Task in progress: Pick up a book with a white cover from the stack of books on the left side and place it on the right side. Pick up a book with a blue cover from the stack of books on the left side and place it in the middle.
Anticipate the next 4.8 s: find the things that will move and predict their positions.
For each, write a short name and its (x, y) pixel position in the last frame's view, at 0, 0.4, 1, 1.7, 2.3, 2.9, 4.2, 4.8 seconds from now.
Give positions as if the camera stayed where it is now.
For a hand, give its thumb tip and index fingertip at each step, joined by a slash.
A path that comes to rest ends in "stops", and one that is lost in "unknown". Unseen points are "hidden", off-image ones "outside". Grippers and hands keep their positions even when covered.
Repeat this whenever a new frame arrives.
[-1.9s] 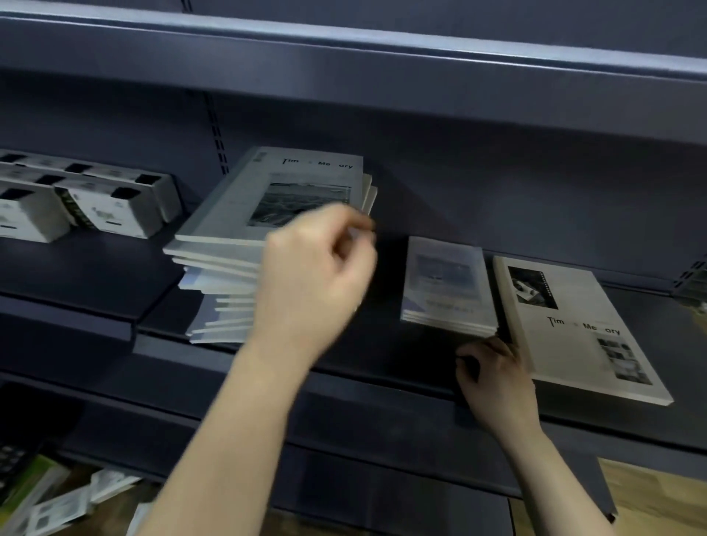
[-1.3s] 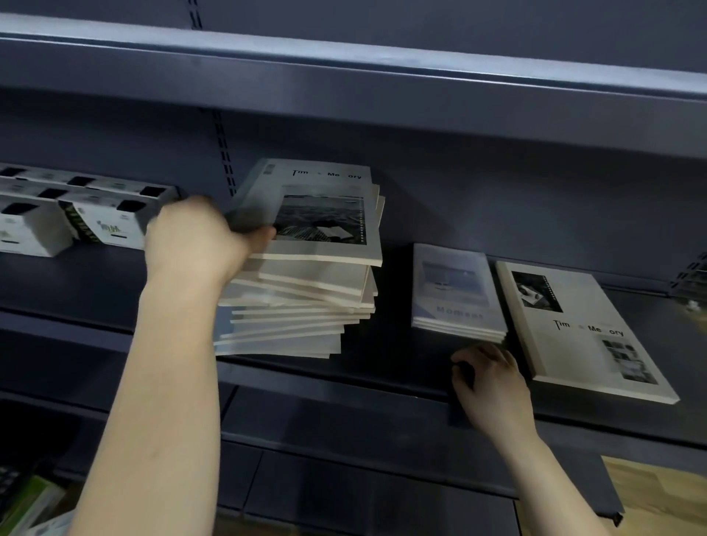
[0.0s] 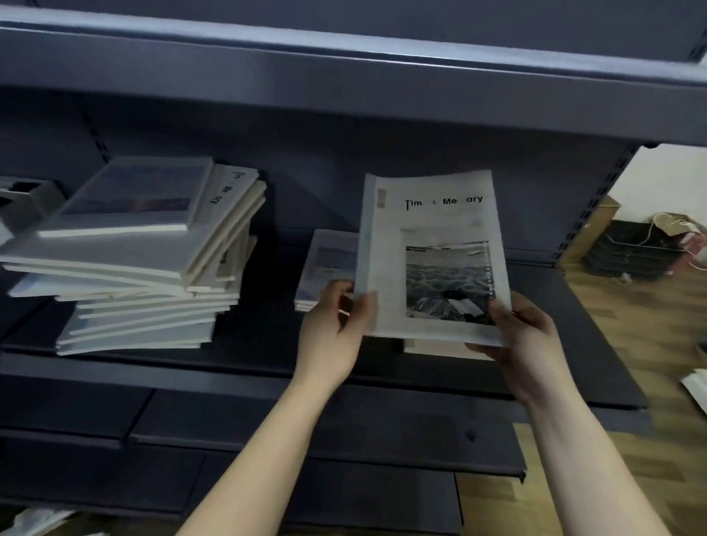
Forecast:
white book with sea photo: (432, 256) (473, 300) (461, 306) (458, 296) stops
small blue book with sunset cover: (135, 196) (135, 196) (135, 196) (135, 196) (135, 196) (135, 196) (164, 185) (333, 247)
left hand: (364, 293)/(366, 294) (369, 325)/(363, 332) (364, 327)/(359, 334) (359, 335)/(358, 337) (359, 335)/(359, 337) (360, 334)/(363, 325) (108, 179)/(88, 181) (280, 259)/(284, 241)
right hand: (492, 302)/(478, 293) (529, 327)/(512, 322) (476, 379)/(489, 329) (474, 357)/(486, 316) (482, 353)/(488, 315) (469, 344)/(480, 324) (323, 348)/(319, 336) (390, 273)/(358, 284)

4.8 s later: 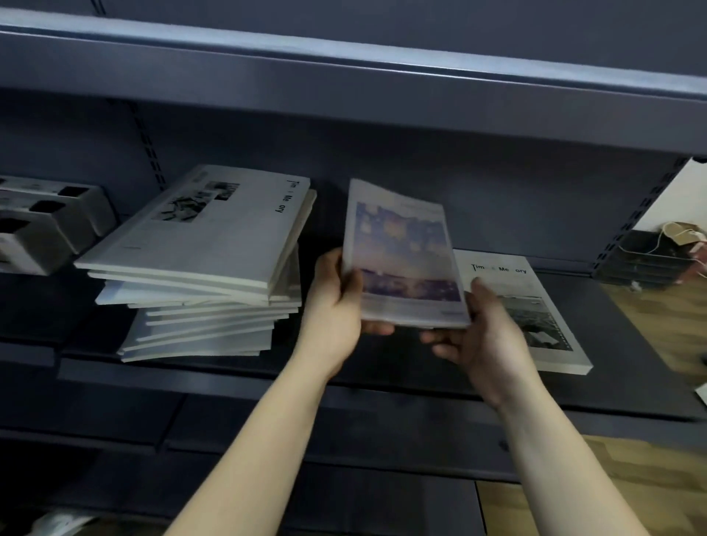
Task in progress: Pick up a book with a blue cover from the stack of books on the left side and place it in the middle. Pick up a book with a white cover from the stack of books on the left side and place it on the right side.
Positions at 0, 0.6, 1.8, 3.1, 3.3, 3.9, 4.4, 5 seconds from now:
small blue book with sunset cover: (403, 257) (408, 305) (391, 271) stops
white book with collage and sideways title: (210, 224) (210, 224) (210, 224) (210, 224) (210, 224) (226, 225) (284, 216) (490, 286)
left hand: (358, 269)/(358, 250) (343, 319)/(338, 312) (346, 325)/(341, 315) (394, 309)/(399, 292) (324, 256)/(325, 239) (191, 231)/(130, 234) (202, 209)/(203, 203) (420, 309)/(423, 322)
right hand: (468, 284)/(433, 295) (425, 338)/(442, 314) (399, 313)/(413, 288) (410, 325)/(411, 302) (400, 334)/(396, 319) (384, 356)/(383, 344) (400, 329)/(393, 320) (559, 336)/(550, 321)

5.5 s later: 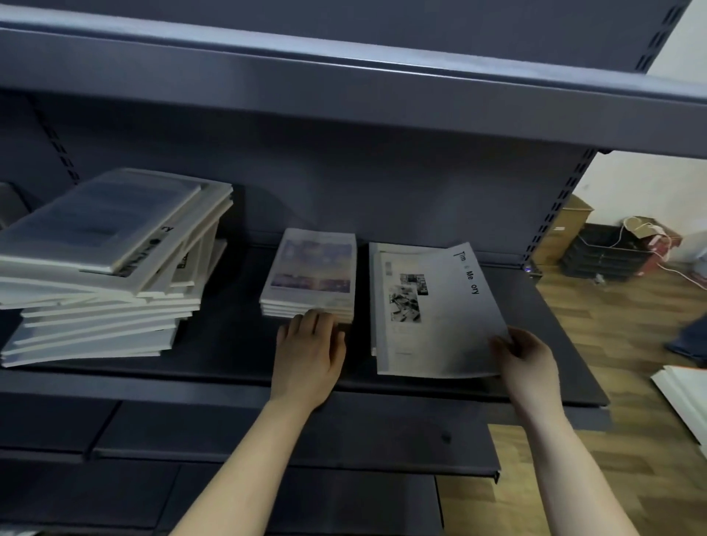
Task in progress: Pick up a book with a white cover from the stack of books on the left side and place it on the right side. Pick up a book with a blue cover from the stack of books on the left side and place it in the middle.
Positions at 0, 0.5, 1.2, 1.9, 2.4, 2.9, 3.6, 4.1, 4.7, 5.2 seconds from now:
white book with collage and sideways title: (434, 309) (430, 307) (426, 295) stops
small blue book with streaked sky cover: (99, 221) (99, 221) (99, 221) (99, 221) (99, 221) (111, 218) (123, 200) (280, 255) (298, 293) (288, 269)
left hand: (337, 335)/(331, 332) (335, 338)/(328, 338) (332, 339)/(327, 340) (329, 342)/(329, 336) (239, 277)/(245, 263) (37, 223)/(25, 215) (34, 193)/(44, 191) (231, 268)/(237, 256) (239, 323)/(247, 320) (238, 331)/(248, 329)
right hand: (494, 338)/(486, 335) (447, 375)/(460, 346) (441, 355)/(454, 329) (444, 347)/(451, 333) (342, 353)/(336, 345) (301, 354)/(298, 347) (300, 357)/(296, 346) (337, 308)/(338, 281) (322, 337)/(342, 305) (310, 317)/(332, 301)

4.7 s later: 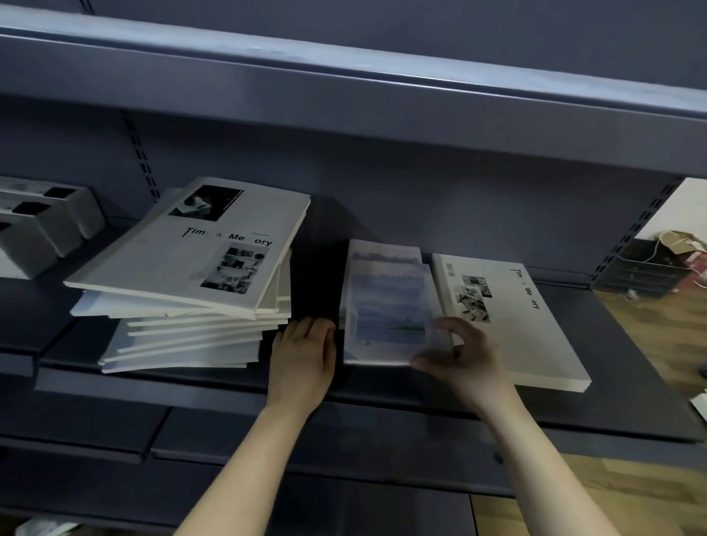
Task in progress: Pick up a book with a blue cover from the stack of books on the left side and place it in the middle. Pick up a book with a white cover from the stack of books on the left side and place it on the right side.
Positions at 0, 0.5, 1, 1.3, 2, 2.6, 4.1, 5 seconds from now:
small blue book with streaked sky cover: (394, 313) (384, 290) (383, 277) stops
white book with two dark photos and cream spine: (199, 243) (199, 243) (199, 243) (199, 243) (199, 243) (199, 243) (473, 269) (519, 332)
left hand: (323, 338)/(329, 335) (324, 346)/(330, 344) (323, 347)/(329, 346) (324, 347)/(330, 345) (353, 353)/(361, 338) (244, 261)/(253, 250) (407, 298)/(403, 285) (427, 360)/(414, 366)
right hand: (414, 358)/(429, 325) (395, 335)/(414, 320) (389, 321)/(409, 307) (393, 321)/(408, 309) (413, 338)/(414, 317) (377, 369)/(376, 363) (529, 345)/(520, 319) (582, 381)/(583, 358)

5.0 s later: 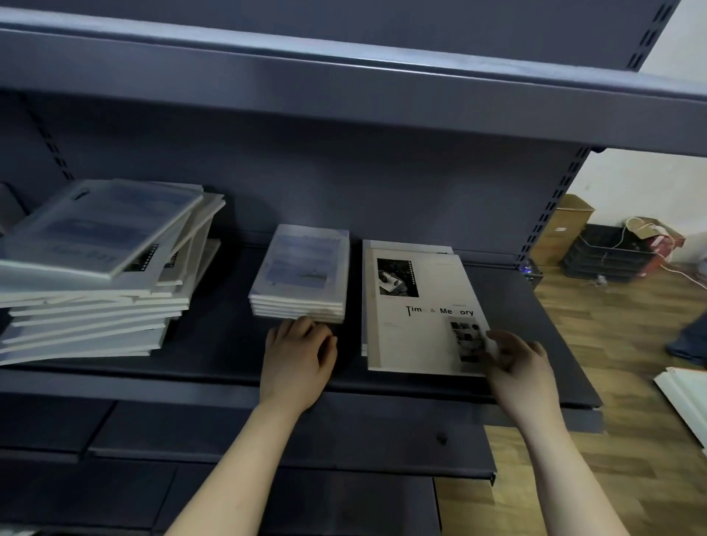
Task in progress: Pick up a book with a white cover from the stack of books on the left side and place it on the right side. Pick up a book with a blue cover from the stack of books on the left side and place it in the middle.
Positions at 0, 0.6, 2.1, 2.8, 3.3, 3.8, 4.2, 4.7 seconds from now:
white book with two dark photos and cream spine: (425, 309) (419, 299) stops
small blue 'fine Day' book: (97, 227) (97, 227) (97, 227) (97, 227) (106, 227) (153, 210) (261, 254) (310, 304)
left hand: (330, 340)/(324, 347) (328, 343)/(323, 348) (325, 346)/(324, 343) (194, 245)/(206, 233) (108, 242)/(47, 225) (85, 202)/(88, 194) (200, 266)/(208, 255) (234, 328)/(236, 336)
right hand: (480, 353)/(485, 332) (442, 358)/(457, 324) (440, 354)/(441, 326) (309, 354)/(301, 337) (294, 364)/(286, 352) (289, 359)/(282, 353) (305, 301)/(294, 299) (343, 330)/(340, 321)

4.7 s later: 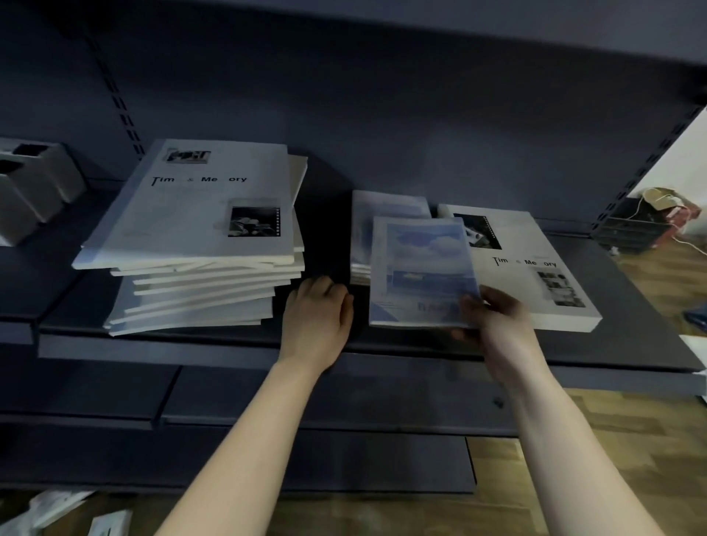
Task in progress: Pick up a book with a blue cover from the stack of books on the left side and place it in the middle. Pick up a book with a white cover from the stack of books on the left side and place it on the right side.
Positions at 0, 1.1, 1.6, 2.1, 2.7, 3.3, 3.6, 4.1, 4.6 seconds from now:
small blue 'fine Day' book: (423, 272) (395, 230) stops
white book with small photos and blue spine: (199, 202) (199, 202) (199, 202) (199, 202) (199, 202) (219, 194) (244, 181) (417, 218) (500, 255)
left hand: (347, 296)/(339, 304) (342, 307)/(340, 308) (341, 308)/(341, 307) (345, 315)/(350, 301) (257, 206)/(260, 195) (172, 202)/(115, 205) (159, 183)/(152, 168) (364, 243)/(363, 227) (464, 276)/(458, 263)
right hand: (460, 298)/(456, 289) (411, 270)/(419, 252) (411, 267)/(415, 250) (414, 281)/(415, 254) (405, 325)/(399, 318) (404, 319)/(400, 318) (410, 315)/(398, 310) (495, 270)/(477, 267) (569, 293)/(561, 281)

